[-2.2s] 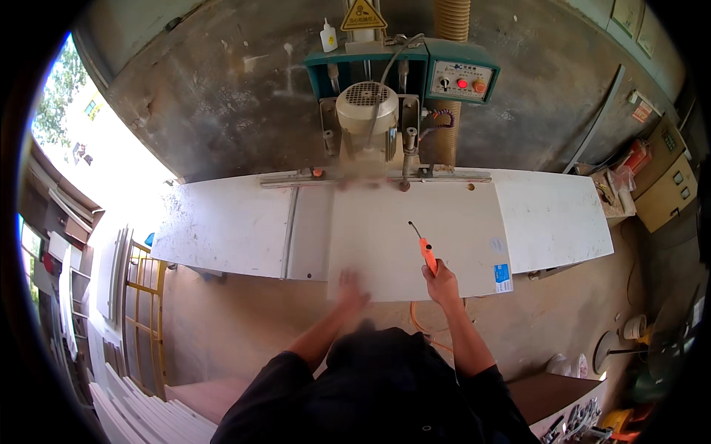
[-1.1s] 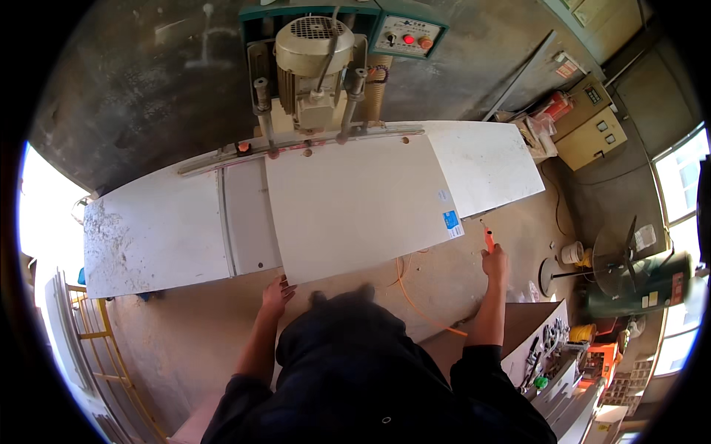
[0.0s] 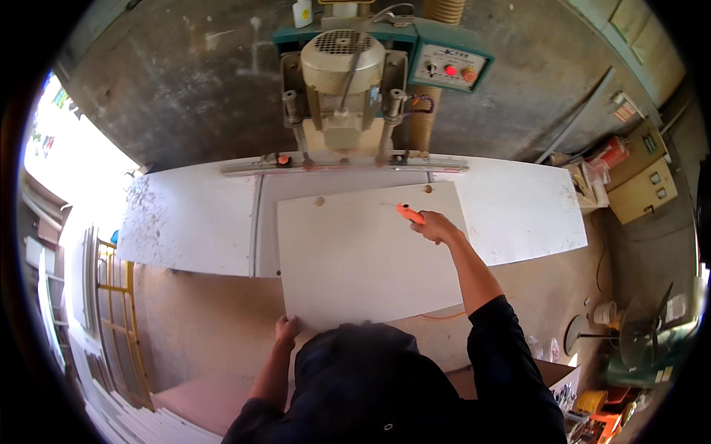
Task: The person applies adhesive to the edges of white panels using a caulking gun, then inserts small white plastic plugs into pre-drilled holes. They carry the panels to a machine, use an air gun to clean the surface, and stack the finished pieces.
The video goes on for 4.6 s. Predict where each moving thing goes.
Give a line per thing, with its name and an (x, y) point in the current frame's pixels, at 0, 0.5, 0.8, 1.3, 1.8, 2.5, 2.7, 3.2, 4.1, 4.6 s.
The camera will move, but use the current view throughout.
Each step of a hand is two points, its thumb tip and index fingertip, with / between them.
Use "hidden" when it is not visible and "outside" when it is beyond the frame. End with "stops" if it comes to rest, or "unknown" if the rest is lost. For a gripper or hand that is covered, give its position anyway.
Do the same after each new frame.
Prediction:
orange air gun: (410, 214) (436, 204) (511, 207) (505, 217) (505, 217) hidden hidden hidden hidden hidden
white drilled panel with blue sticker: (370, 255) (366, 252) (369, 248) (372, 251) (326, 272) (140, 302) (94, 259) (48, 241) (75, 273) (81, 286)
left hand: (294, 315)/(297, 316) (295, 317)/(294, 321) (300, 312)/(297, 317) (295, 299)/(292, 309) (244, 319)/(250, 327) (153, 378)/(164, 377) (127, 370)/(128, 358) (76, 345)/(79, 343) (88, 288)/(96, 291) (88, 294)/(94, 292)
right hand: (412, 224)/(420, 221) (444, 220)/(443, 213) (506, 220)/(510, 209) (473, 268)/(476, 276) (455, 272)/(458, 284) (197, 222)/(212, 227) (107, 198)/(112, 193) (74, 222)/(74, 222) (57, 262)/(57, 254) (66, 279)/(66, 276)

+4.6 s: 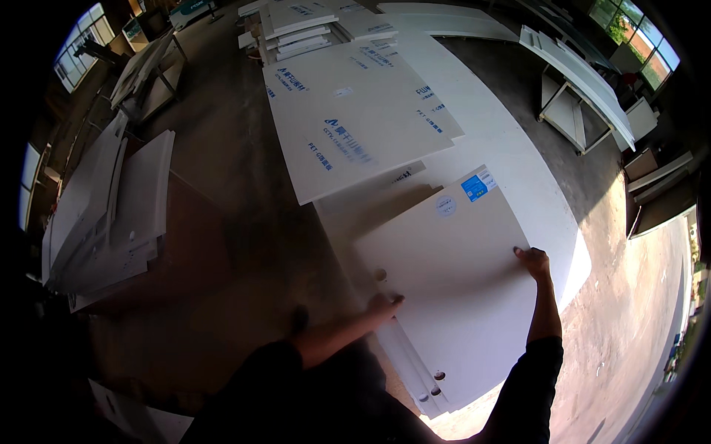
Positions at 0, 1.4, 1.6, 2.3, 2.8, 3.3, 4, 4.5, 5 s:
white drilled panel with blue sticker: (455, 283) (467, 296) (467, 299) (460, 290) (450, 271) (450, 271) (450, 271) (450, 271) hidden
white panel with blue printed lettering: (350, 113) (350, 113) (350, 113) (350, 113) (342, 114) (338, 105) (329, 134) (335, 136) (433, 244)
left hand: (403, 300)/(397, 308) (358, 249)/(365, 228) (356, 247)/(363, 227) (359, 257)/(361, 226) (310, 182)/(311, 186) (316, 191)/(313, 195) (260, 111)/(249, 110) (271, 83)/(268, 94) (324, 9)/(351, 21)
right hand: (517, 254)/(524, 256) (449, 385)/(465, 394) (447, 387)/(463, 395) (447, 390)/(466, 393) (379, 272)/(392, 267) (334, 198)/(337, 205) (396, 236)/(388, 240) (382, 256)/(372, 262) outside/(316, 439)

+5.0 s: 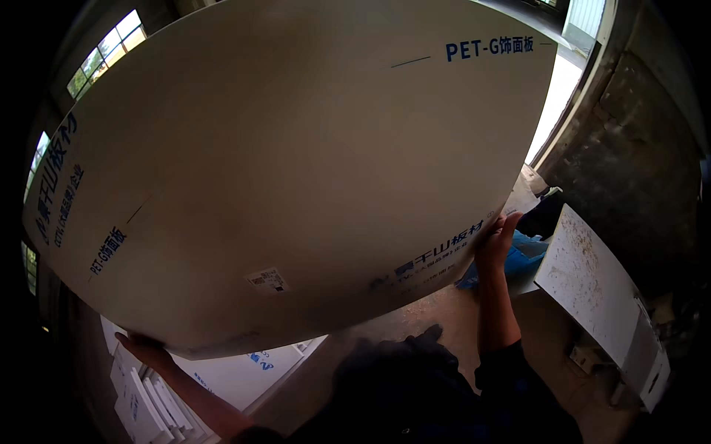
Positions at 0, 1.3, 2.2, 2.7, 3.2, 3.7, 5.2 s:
white panel with blue printed lettering: (289, 189) hidden hidden hidden hidden hidden (626, 369)
left hand: (120, 334)/(129, 314) (660, 269)/(661, 269) (621, 393)/(613, 402) (624, 394)/(617, 402) unknown

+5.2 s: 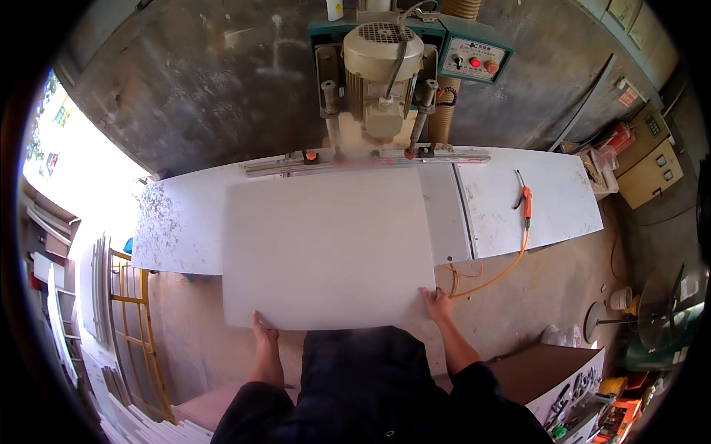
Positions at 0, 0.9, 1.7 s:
right hand: (424, 289)/(434, 291) (417, 286)/(428, 275) (419, 285)/(426, 273)

